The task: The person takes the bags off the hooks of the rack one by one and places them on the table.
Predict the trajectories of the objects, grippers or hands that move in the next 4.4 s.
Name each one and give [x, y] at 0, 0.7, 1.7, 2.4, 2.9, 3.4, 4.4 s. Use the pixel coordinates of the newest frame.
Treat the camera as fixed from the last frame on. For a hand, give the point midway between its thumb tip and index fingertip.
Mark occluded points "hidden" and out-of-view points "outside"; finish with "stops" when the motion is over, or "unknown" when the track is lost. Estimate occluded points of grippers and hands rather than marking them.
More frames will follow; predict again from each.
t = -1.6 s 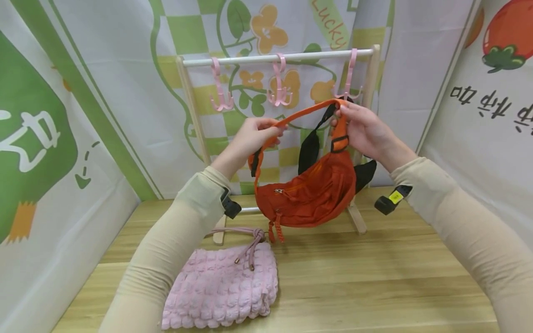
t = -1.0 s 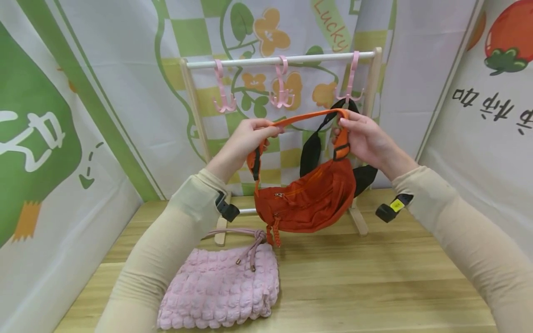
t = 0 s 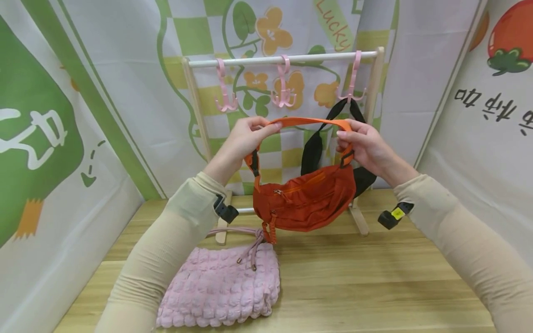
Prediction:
orange waist bag: [306, 202] [306, 198] [305, 194] [304, 196] [302, 196] [301, 196] [299, 193]
left hand: [270, 131] [267, 130] [255, 131] [253, 136] [252, 136] [248, 140] [239, 147]
right hand: [329, 134] [331, 136] [338, 135] [340, 137] [345, 139] [347, 142] [343, 152]

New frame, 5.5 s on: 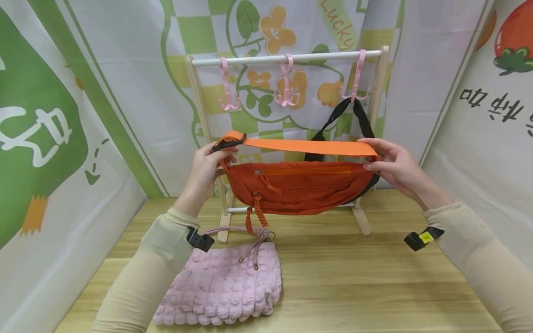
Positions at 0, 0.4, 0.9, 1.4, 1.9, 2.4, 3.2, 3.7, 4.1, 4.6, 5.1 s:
orange waist bag: [300, 188] [301, 192] [305, 200] [307, 213] [314, 229] [322, 242] [326, 260] [325, 267] [323, 270] stops
left hand: [229, 148] [229, 156] [234, 161] [236, 169] [243, 184] [253, 199] [259, 218] [258, 223] [258, 229] [257, 233] [258, 234]
right hand: [353, 154] [359, 155] [364, 162] [364, 171] [366, 185] [370, 196] [369, 214] [365, 221] [361, 227] [358, 230] [356, 230]

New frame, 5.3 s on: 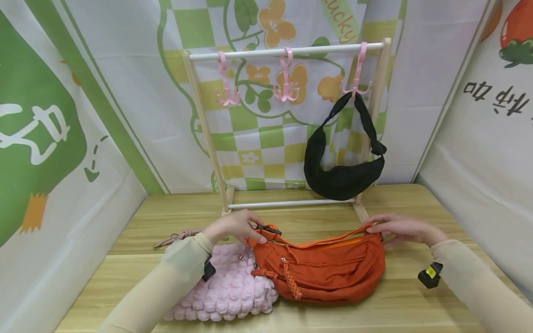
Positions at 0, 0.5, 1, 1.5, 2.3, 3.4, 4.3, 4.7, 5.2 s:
left hand: [258, 232] [259, 233] [259, 234] [258, 232] [257, 226] [259, 196] [273, 169] [279, 159] [288, 145]
right hand: [356, 228] [354, 232] [353, 231] [354, 231] [356, 227] [366, 206] [370, 169] [369, 154] [373, 128]

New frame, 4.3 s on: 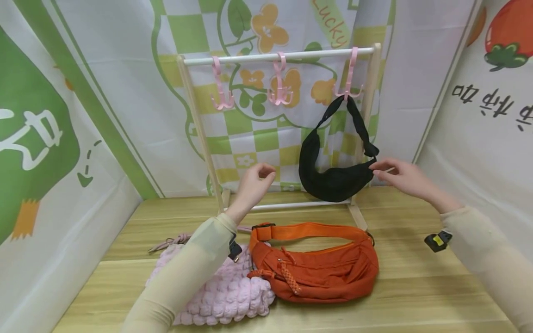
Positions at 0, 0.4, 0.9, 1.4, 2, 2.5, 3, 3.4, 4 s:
left hand: [268, 172] [274, 162] [282, 148] [288, 139] [294, 133] [299, 131] [301, 128] [303, 129] [304, 131]
right hand: [363, 170] [362, 156] [365, 130] [364, 115] [364, 98] [365, 83] [367, 67] [363, 58] [356, 58]

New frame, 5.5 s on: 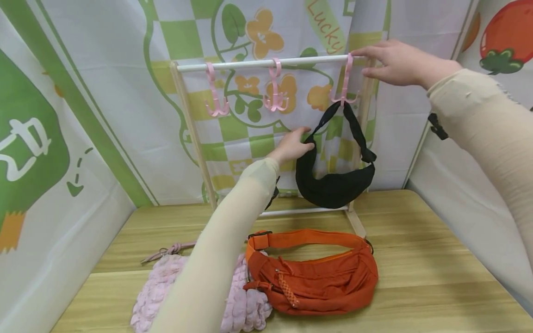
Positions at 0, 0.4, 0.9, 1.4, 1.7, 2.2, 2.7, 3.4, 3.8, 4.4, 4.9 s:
black waist bag: [331, 190] [331, 190] [331, 190] [331, 190] [331, 190] [329, 192] [329, 192] [324, 189] [323, 185] [323, 178] [323, 172]
left hand: [304, 136] [304, 132] [307, 133] [308, 133] [309, 136] [308, 137] [311, 136] [312, 122] [313, 110] [317, 98] [322, 89]

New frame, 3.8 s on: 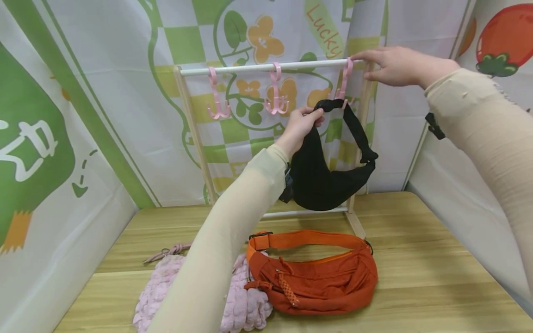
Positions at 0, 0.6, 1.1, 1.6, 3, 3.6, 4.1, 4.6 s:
black waist bag: [323, 186] [322, 179] [323, 174] [325, 171] [323, 186] [323, 192] [321, 197] [311, 199]
left hand: [313, 113] [317, 101] [321, 92] [326, 86] [322, 94] [320, 99] [315, 105] [303, 107]

